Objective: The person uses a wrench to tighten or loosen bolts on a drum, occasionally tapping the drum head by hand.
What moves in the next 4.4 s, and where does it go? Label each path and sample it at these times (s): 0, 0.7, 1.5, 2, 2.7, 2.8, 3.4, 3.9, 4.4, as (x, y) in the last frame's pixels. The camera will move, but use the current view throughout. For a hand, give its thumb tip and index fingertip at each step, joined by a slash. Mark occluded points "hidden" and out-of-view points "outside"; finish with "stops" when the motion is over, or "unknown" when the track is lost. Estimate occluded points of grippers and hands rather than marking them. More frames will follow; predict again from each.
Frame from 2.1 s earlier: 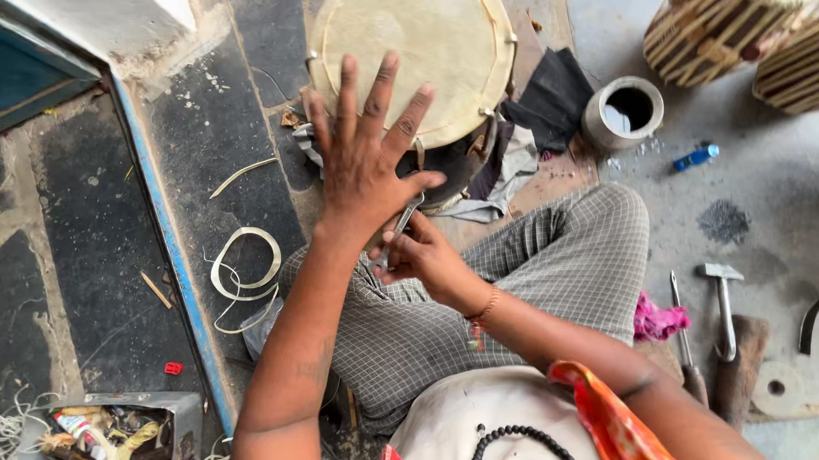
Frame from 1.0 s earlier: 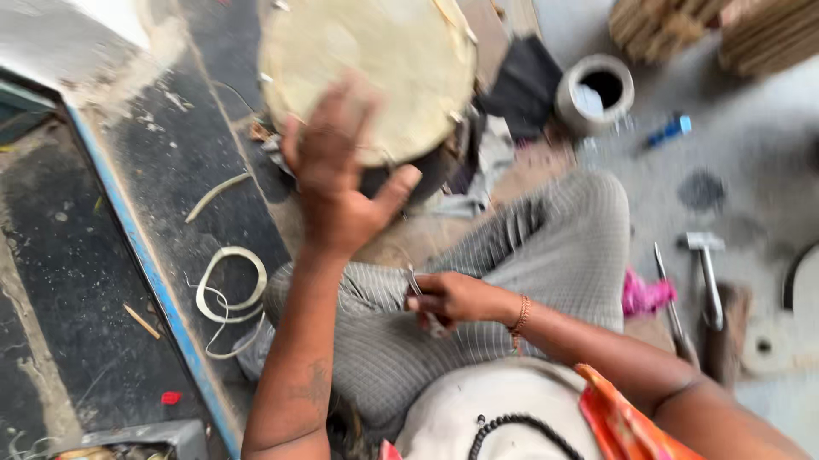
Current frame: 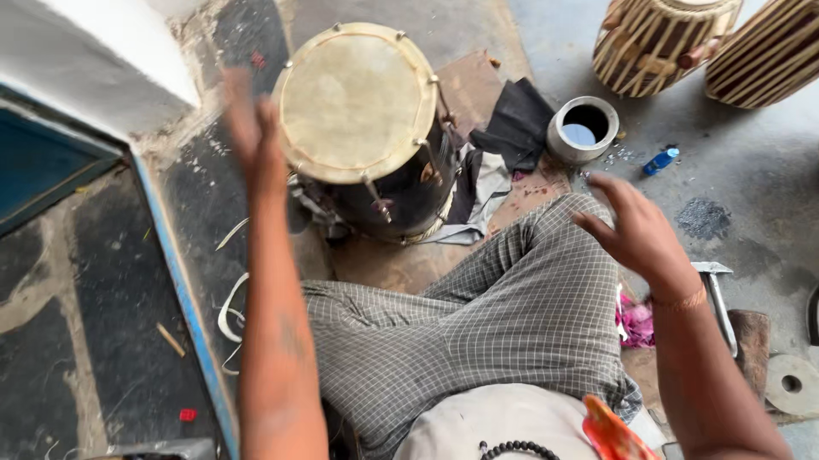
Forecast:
black barrel drum with cream heads: (369, 130) (429, 119) (439, 114) (446, 121) (465, 138) (469, 134) (471, 144) (460, 133) (451, 123)
left hand: (278, 100)/(253, 66) (352, 58)/(346, 33) (359, 68)/(355, 41) (373, 70)/(366, 41) (379, 118)/(381, 76) (381, 116)/(383, 75) (372, 126)/(379, 84) (367, 130)/(370, 87) (361, 107)/(362, 67)
right hand: (576, 222)/(593, 179) (456, 190)/(446, 125) (564, 123)/(551, 72) (474, 210)/(504, 118) (420, 239)/(414, 144) (425, 184)/(434, 82) (435, 182)/(448, 82) (472, 238)/(489, 139) (465, 239)/(479, 167)

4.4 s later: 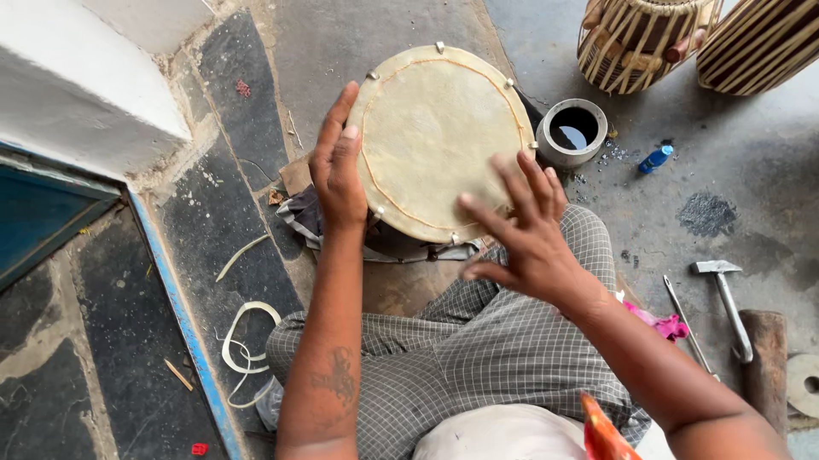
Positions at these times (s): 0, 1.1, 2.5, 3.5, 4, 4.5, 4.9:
black barrel drum with cream heads: (438, 151) (482, 197) (678, 247) (631, 242) (582, 233) (585, 214) (659, 186)
left hand: (352, 133)/(352, 93) (344, 170)/(378, 149) (512, 397)/(445, 302) (479, 214)/(514, 205) (448, 235)/(472, 227) (504, 309)/(434, 226) (447, 315)/(403, 239)
right hand: (457, 265)/(467, 194) (620, 137)/(621, 84) outside outside (763, 172)/(766, 131) (766, 127)/(747, 107) (804, 132)/(774, 119)

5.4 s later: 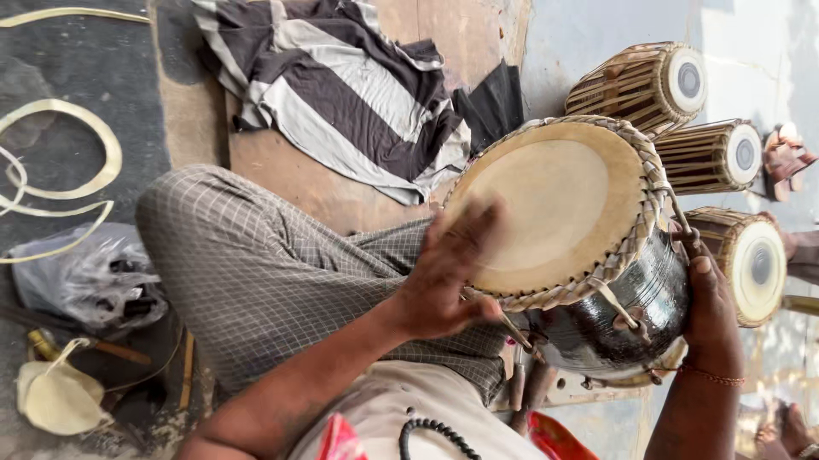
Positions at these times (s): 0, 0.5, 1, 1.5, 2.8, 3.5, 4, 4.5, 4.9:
black barrel drum with cream heads: (576, 245) (558, 276) (557, 325) (558, 270) (380, 77) (422, 56) (405, 65) (396, 62) (405, 57)
left hand: (502, 310)/(488, 199) (409, 213)/(424, 186) (382, 245)/(405, 220) (357, 197)/(385, 164) (245, 111)/(200, 66) (396, 195)/(353, 39) (481, 94)/outside outside (372, 226)/(332, 82)
right hand: (708, 252)/(679, 228) (768, 401)/(789, 392) outside/(681, 431) (727, 382)/(690, 348) (499, 83)/(513, 0) (562, 27)/outside (542, 54)/outside (529, 60)/outside (543, 50)/outside

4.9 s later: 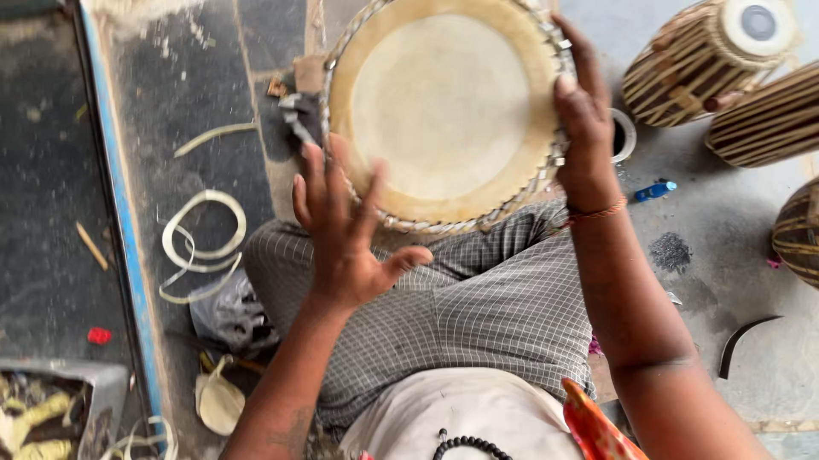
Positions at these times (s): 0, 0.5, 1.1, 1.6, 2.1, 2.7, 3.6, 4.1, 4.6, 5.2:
black barrel drum with cream heads: (444, 112) (458, 93) (446, 66) (458, 87) (497, 55) (491, 32) (490, 67) (475, 35) (481, 43) (519, 64)
steel hammer with hooked handle: hidden hidden hidden hidden (641, 332) (647, 320) (535, 227) (542, 174) (572, 195) (501, 287)
left hand: (430, 253)/(385, 154) (448, 224)/(410, 120) (428, 202)/(387, 99) (469, 195)/(446, 101) (463, 91)/(431, 18) (517, 159)/(505, 26) (479, 40)/outside (501, 140)/(509, 34) (508, 139)/(480, 27) (456, 125)/(413, 7)
right hand: (560, 83)/(556, 19) (581, 56)/outside (564, 19)/outside (577, 32)/(562, 27) (634, 328)/(654, 332) (642, 314)/(649, 318) (554, 217)/(541, 231) (562, 166)/(541, 174) (589, 181)/(575, 196) (517, 267)/(504, 282)

